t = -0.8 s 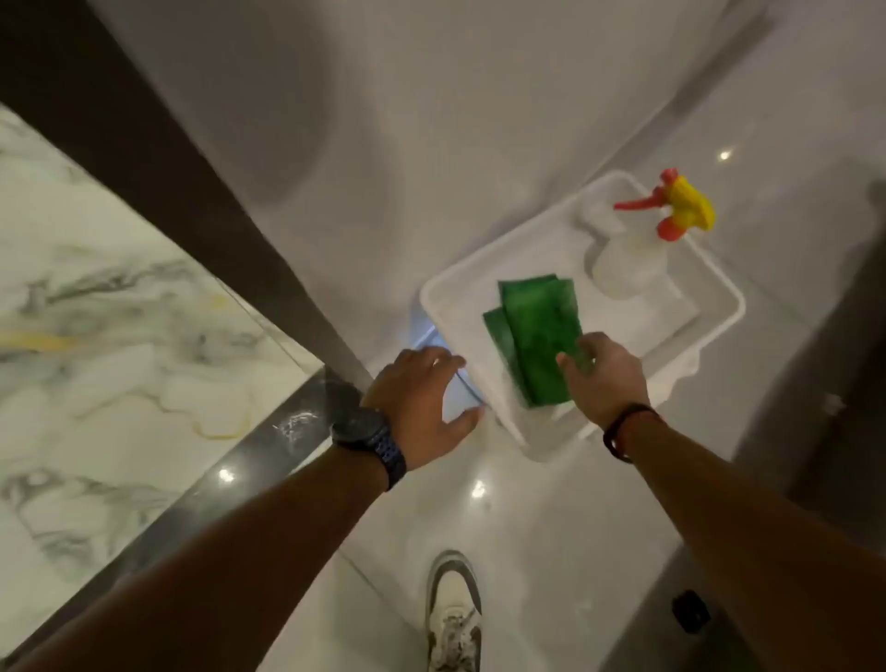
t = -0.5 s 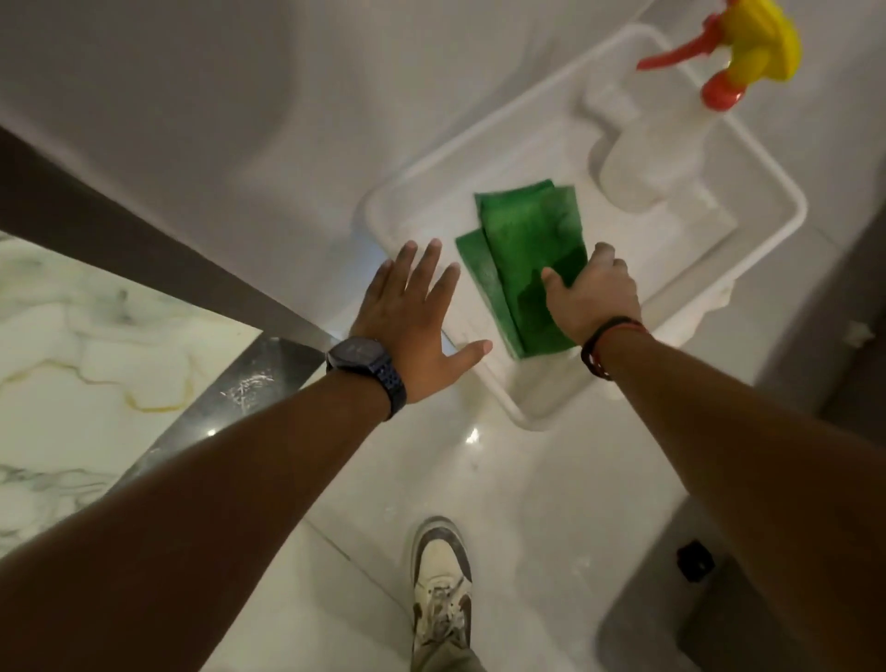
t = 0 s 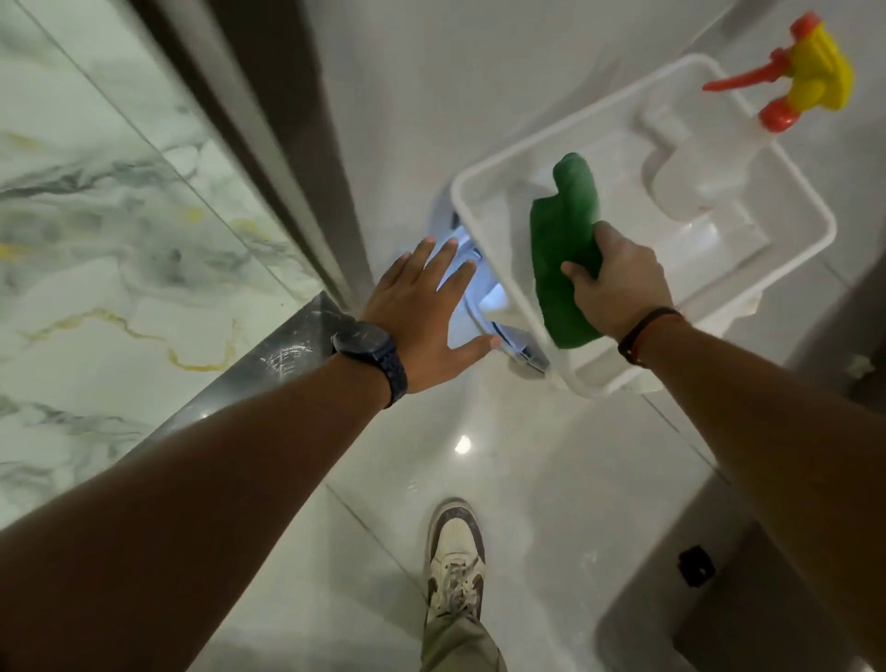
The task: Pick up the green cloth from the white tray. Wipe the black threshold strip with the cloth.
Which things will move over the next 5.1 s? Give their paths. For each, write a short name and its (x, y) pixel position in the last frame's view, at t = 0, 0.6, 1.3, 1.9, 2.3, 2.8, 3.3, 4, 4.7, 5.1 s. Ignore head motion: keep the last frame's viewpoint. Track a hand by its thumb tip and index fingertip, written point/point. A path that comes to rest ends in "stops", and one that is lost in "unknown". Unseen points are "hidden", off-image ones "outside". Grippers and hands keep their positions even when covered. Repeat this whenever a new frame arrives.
green cloth: (566, 254) (273, 402) (303, 359) (297, 385) (296, 357) (224, 444) (240, 407) (214, 469) (139, 517) (152, 493)
left hand: (494, 335)/(469, 259) (234, 482)/(191, 452) (232, 463)/(190, 449) (232, 463)/(189, 448) (234, 470)/(190, 453) (202, 505)/(153, 497) (195, 513)/(145, 505) (145, 568)/(91, 577) (138, 573)/(83, 586) (119, 585)/(60, 610)
right hand: (570, 261)/(584, 251) (266, 395)/(272, 382) (284, 367)/(284, 333) (293, 404)/(278, 377) (278, 367)/(273, 337) (227, 458)/(201, 440) (221, 422)/(211, 392) (214, 482)/(189, 467) (133, 540)/(100, 526) (141, 509)/(116, 488)

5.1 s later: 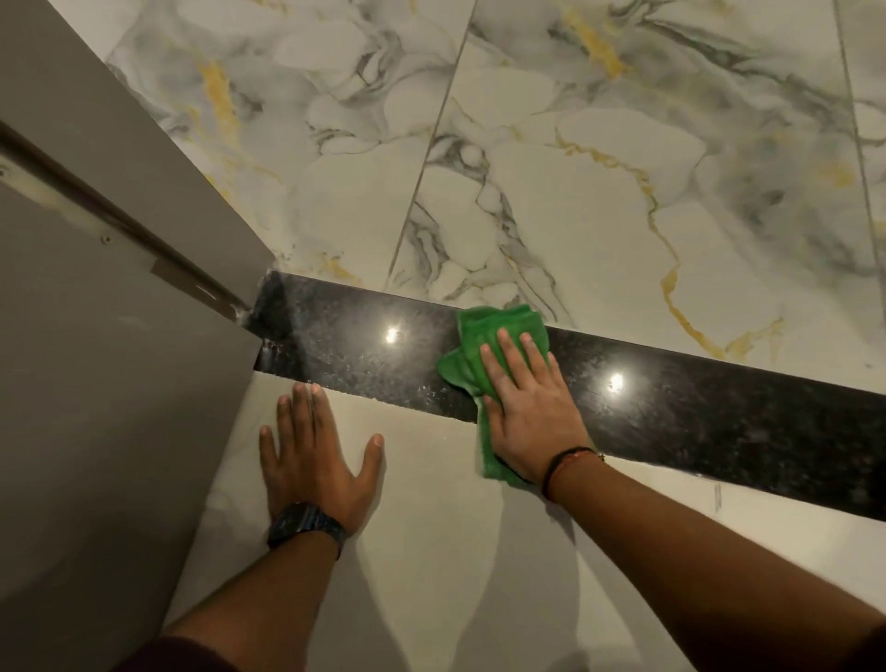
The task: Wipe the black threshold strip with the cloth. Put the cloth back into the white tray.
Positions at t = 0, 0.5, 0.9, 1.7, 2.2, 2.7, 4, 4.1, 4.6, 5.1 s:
green cloth: (501, 389) (412, 395) (423, 344) (424, 348) (395, 381) (601, 409) (799, 626) (841, 645) hidden hidden
left hand: (372, 439)/(312, 389) (373, 446)/(311, 396) (379, 448)/(313, 395) (397, 454)/(311, 395) (388, 456)/(313, 395) (524, 469)/(459, 398) (752, 601)/(712, 474) (810, 627)/(753, 477) unknown
right hand: (486, 395)/(487, 345) (405, 417)/(385, 372) (399, 348)/(400, 301) (405, 355)/(401, 311) (391, 406)/(370, 359) (590, 424)/(580, 374) (846, 611)/(858, 607) outside unknown

